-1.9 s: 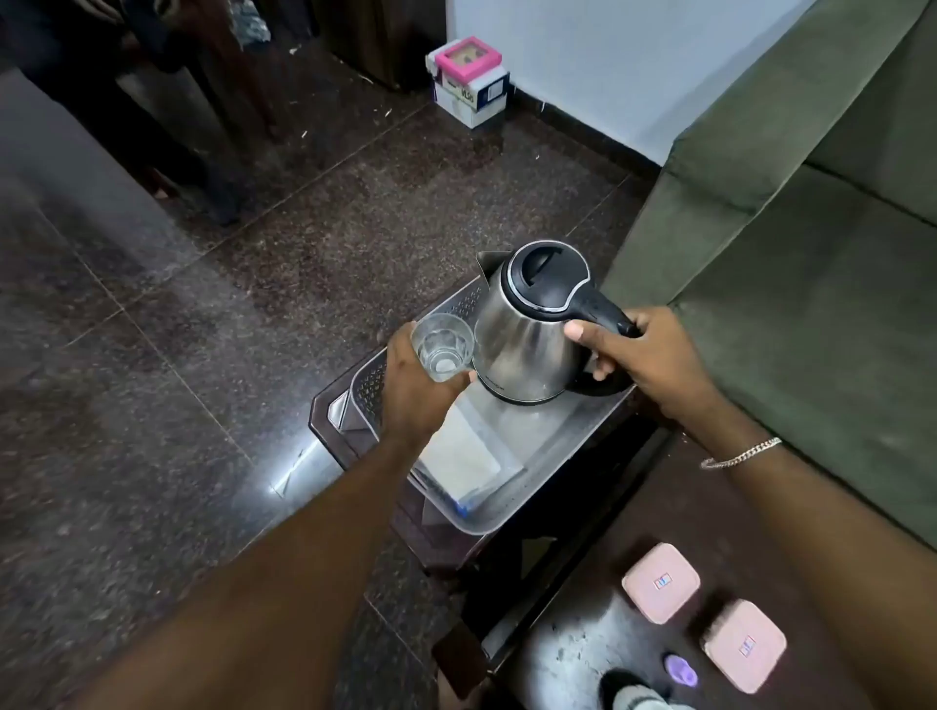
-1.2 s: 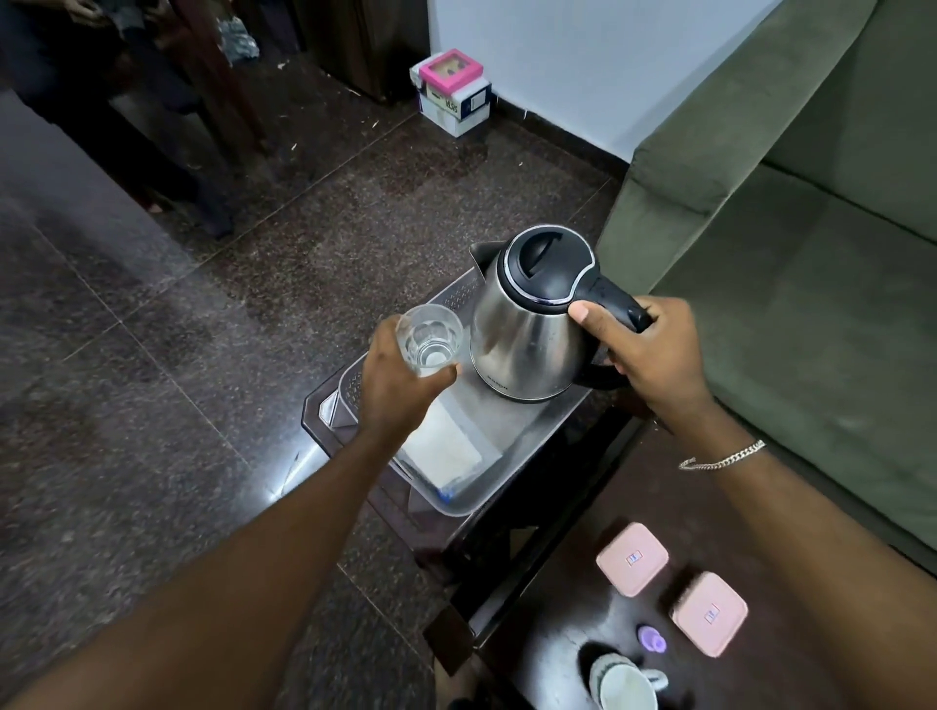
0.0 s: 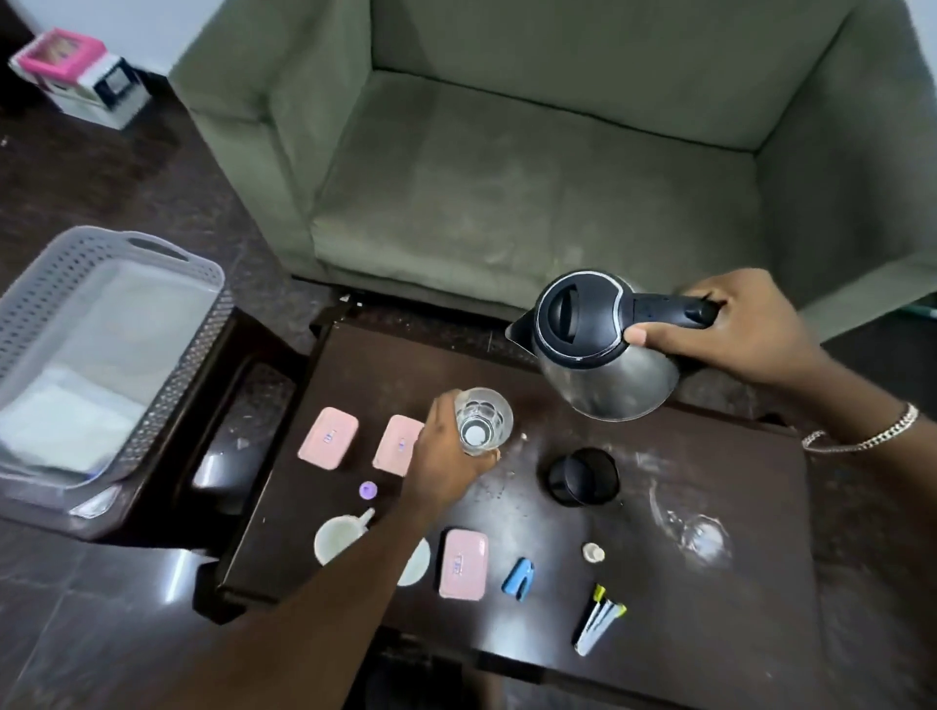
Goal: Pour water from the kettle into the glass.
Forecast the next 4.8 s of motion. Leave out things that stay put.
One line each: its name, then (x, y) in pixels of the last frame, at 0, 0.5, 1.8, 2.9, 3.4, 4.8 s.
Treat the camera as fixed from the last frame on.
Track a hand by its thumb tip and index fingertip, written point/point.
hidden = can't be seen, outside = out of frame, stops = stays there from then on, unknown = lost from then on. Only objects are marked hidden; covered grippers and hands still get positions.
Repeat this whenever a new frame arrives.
steel kettle with black handle: (603, 343) (595, 393) (625, 407) (618, 407) (619, 406) (638, 414)
clear drinking glass: (480, 420) (496, 428) (500, 443) stops
left hand: (498, 457)/(467, 399) (511, 460)/(489, 408) (516, 476)/(495, 425) (516, 479)/(496, 429) (516, 478)/(496, 430) (554, 469)/(512, 374)
right hand: (624, 336)/(713, 338) (599, 407)/(669, 379) (601, 420)/(667, 381) (587, 428)/(648, 387) (586, 430)/(649, 392) (637, 396)/(716, 396)

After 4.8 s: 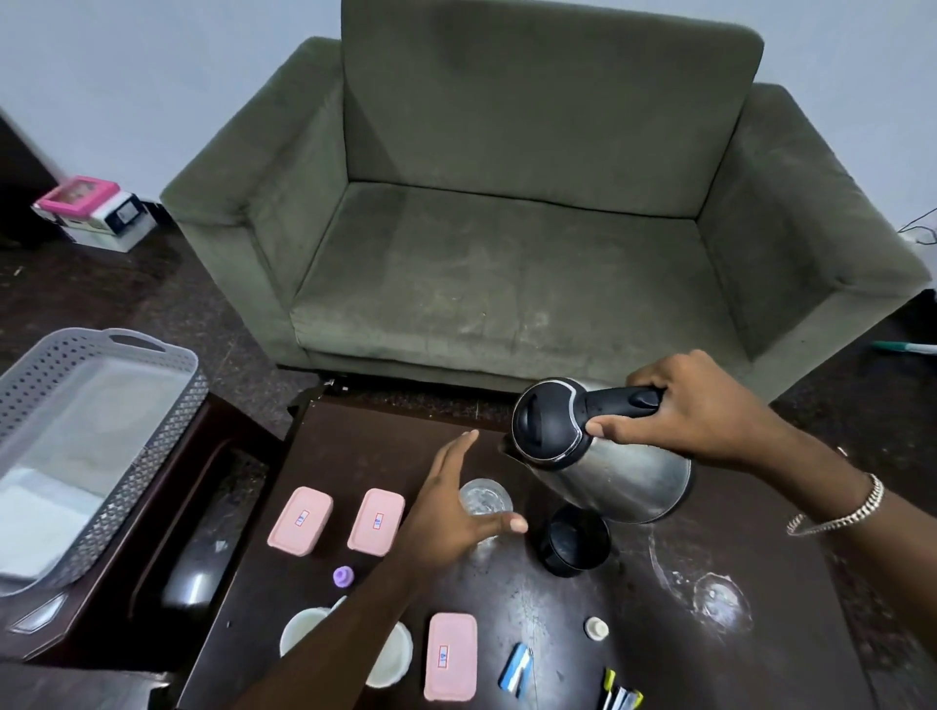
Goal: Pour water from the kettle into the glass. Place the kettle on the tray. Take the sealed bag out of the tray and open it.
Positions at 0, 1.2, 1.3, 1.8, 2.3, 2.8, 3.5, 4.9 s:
steel kettle with black handle: (600, 451) (28, 347) (38, 359) (62, 376) (78, 381) stops
clear zip bag with blue seal: (41, 524) (41, 524) (41, 524) (41, 524) (41, 524) (19, 523) outside (446, 482)
white tissue: (37, 527) (37, 527) (37, 527) (37, 527) (37, 527) (12, 528) outside (440, 490)
left hand: (527, 522)/(479, 429) outside outside (18, 411)/outside (15, 505)/outside (10, 511)/outside outside (397, 469)/(440, 409)
right hand: (587, 427)/(666, 421) (5, 294)/(77, 325) (9, 309)/(82, 336) (34, 330)/(89, 348) outside/(2, 394) outside/(27, 517) (10, 503)/(12, 490) (480, 475)/(462, 475)

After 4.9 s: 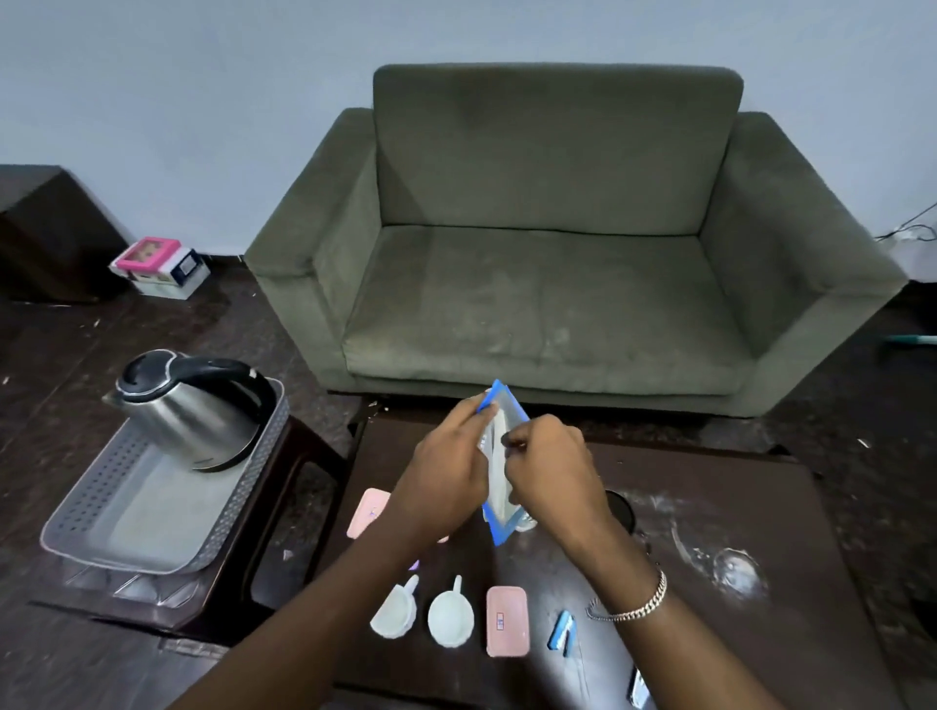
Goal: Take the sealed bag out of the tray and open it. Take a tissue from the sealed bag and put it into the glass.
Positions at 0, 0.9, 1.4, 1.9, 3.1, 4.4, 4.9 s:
clear zip bag with blue seal: (501, 461) (510, 457) (524, 470) (527, 468) (491, 435) (486, 439) (475, 445)
white tissue: (498, 466) (505, 453) (593, 438) (625, 511) (617, 517) stops
left hand: (466, 452)/(492, 408) (487, 454)/(504, 421) (481, 467)/(501, 442) (487, 463)/(507, 424) (456, 450)/(422, 382) (434, 428)/(435, 428) (446, 443)/(441, 429)
right hand: (526, 453)/(512, 456) (511, 442)/(502, 422) (637, 451)/(634, 449) (669, 523)/(656, 526) (544, 409)/(557, 402) (541, 438)/(530, 424) (522, 422)/(534, 383)

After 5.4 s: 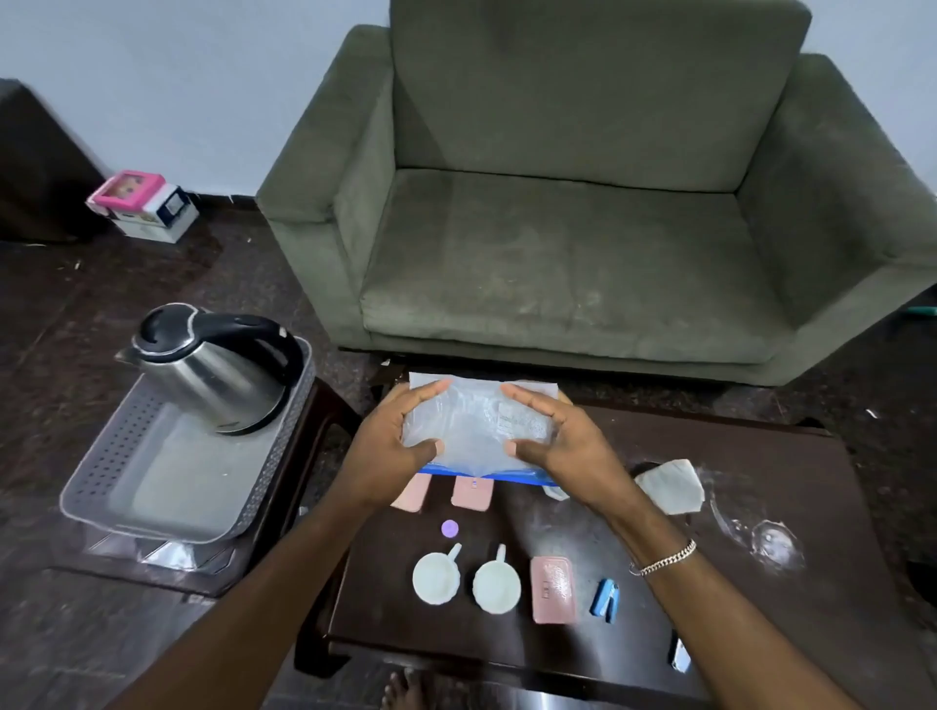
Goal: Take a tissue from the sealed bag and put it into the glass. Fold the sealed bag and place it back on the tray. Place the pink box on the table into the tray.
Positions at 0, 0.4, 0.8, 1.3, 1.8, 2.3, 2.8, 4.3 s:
clear zip bag with blue seal: (480, 427) (289, 447) (173, 474) (184, 492) (187, 499) (168, 498) stops
pink lidded box: (411, 493) (411, 493) (411, 493) (411, 493) (411, 493) (411, 493) (416, 483) (191, 486)
pink lidded box: (471, 492) (471, 492) (471, 492) (471, 492) (471, 492) (471, 492) (472, 483) (227, 489)
left hand: (437, 445)/(448, 383) (244, 468)/(250, 415) (118, 483)/(136, 458) (165, 505)/(178, 468) (178, 514)/(194, 461) (230, 476)/(230, 432) (399, 515)/(412, 449) (167, 526)/(209, 452)
right hand: (509, 449)/(502, 391) (343, 471)/(339, 406) (212, 481)/(232, 439) (218, 486)/(217, 470) (223, 500)/(198, 482) (248, 474)/(245, 438) (467, 512)/(468, 457) (201, 527)/(227, 477)

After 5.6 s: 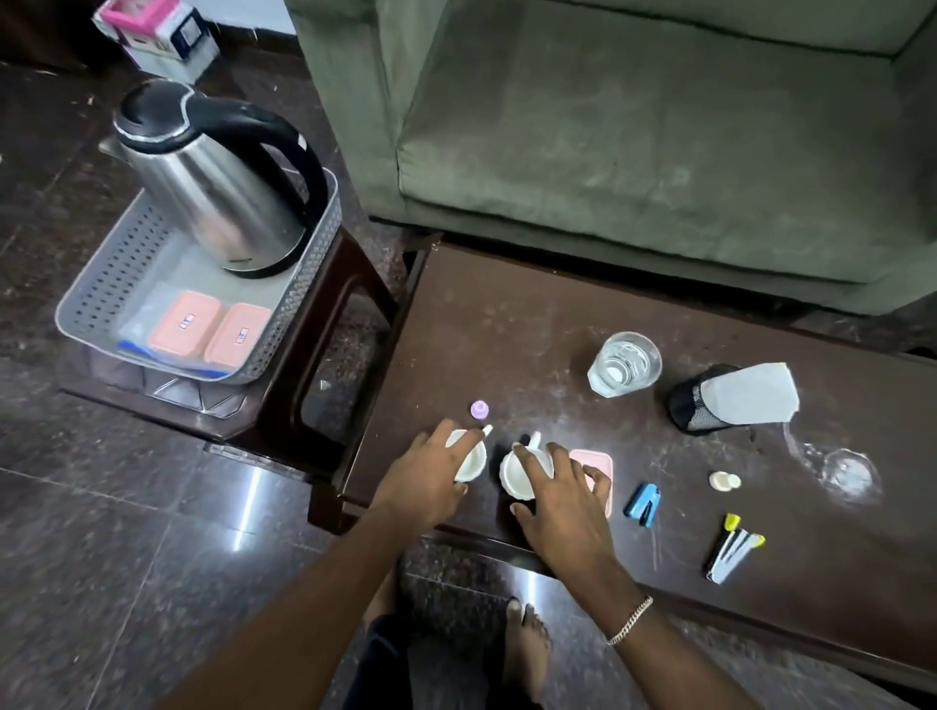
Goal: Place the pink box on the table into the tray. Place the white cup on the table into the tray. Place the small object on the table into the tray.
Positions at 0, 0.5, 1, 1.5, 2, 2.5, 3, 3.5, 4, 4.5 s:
pink lidded box: (594, 476) (594, 476) (594, 476) (594, 476) (594, 476) (594, 476) (590, 484) (577, 480) (366, 383) (111, 310)
white cup: (467, 454) (348, 393) (161, 272) (200, 269) (200, 260) (196, 250) stops
white cup: (523, 470) (444, 402) (247, 261) (268, 280) (258, 275) stops
small blue stapler: (643, 504) (643, 504) (643, 504) (643, 504) (643, 504) (643, 504) (648, 501) (636, 495) (477, 372) (221, 309)
left hand: (462, 486)/(484, 428) (340, 419)/(343, 359) (140, 277)/(122, 219) (165, 266)/(157, 222) (168, 270)/(147, 202) (342, 320)/(340, 283) (573, 500)/(579, 434) (575, 515)/(591, 439) (361, 431)/(372, 328) (81, 350)/(116, 264)
right hand: (518, 520)/(521, 454) (429, 430)/(435, 367) (222, 275)/(240, 222) (248, 293)/(269, 257) (234, 287)/(268, 239) (415, 366)/(442, 333) (648, 515)/(669, 485) (626, 506)/(642, 485) (451, 380)/(481, 343) (189, 316)/(215, 278)

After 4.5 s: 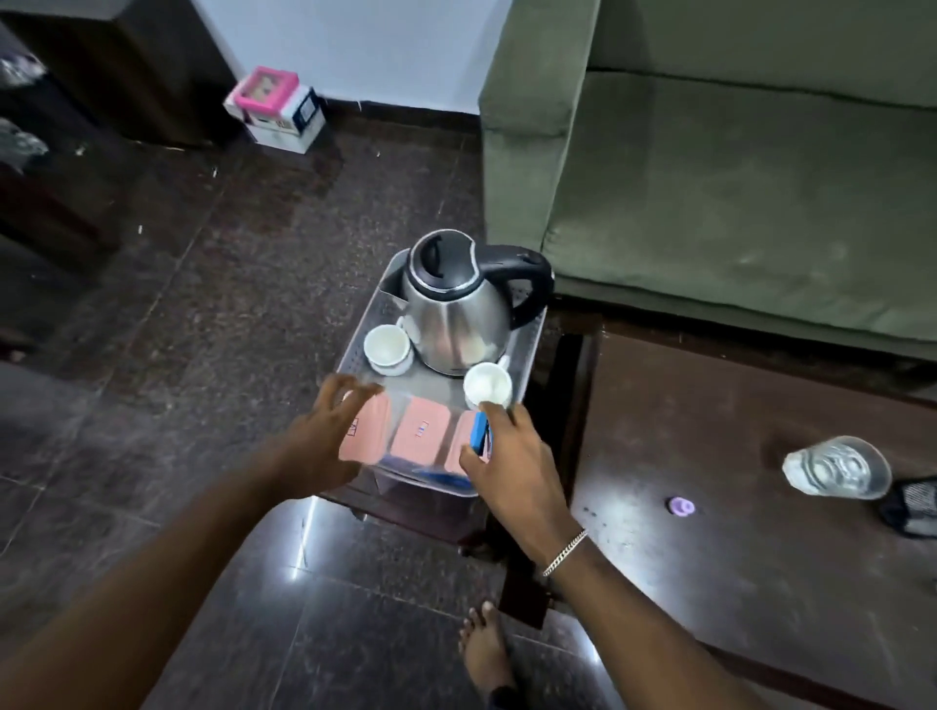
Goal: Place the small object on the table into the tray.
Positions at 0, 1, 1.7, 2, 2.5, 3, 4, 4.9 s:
pink lidded box: (366, 426) (398, 411) hidden hidden hidden hidden (379, 419) (379, 419)
small cream bottle: outside outside outside outside outside (911, 538) (355, 420) (384, 424)
bunch of yellow-capped pens: outside outside outside outside outside (932, 579) (417, 418) (438, 431)
left hand: (356, 470)/(377, 387) (416, 421)/(417, 382) (840, 569)/(847, 527) (933, 623)/outside outside (903, 544)/(904, 530) (357, 426)/(350, 419) (549, 436)/(535, 387)
right hand: (470, 448)/(481, 406) (507, 447)/(528, 429) (903, 583)/(926, 570) outside outside outside (410, 436)/(421, 404) (574, 438)/(603, 401)

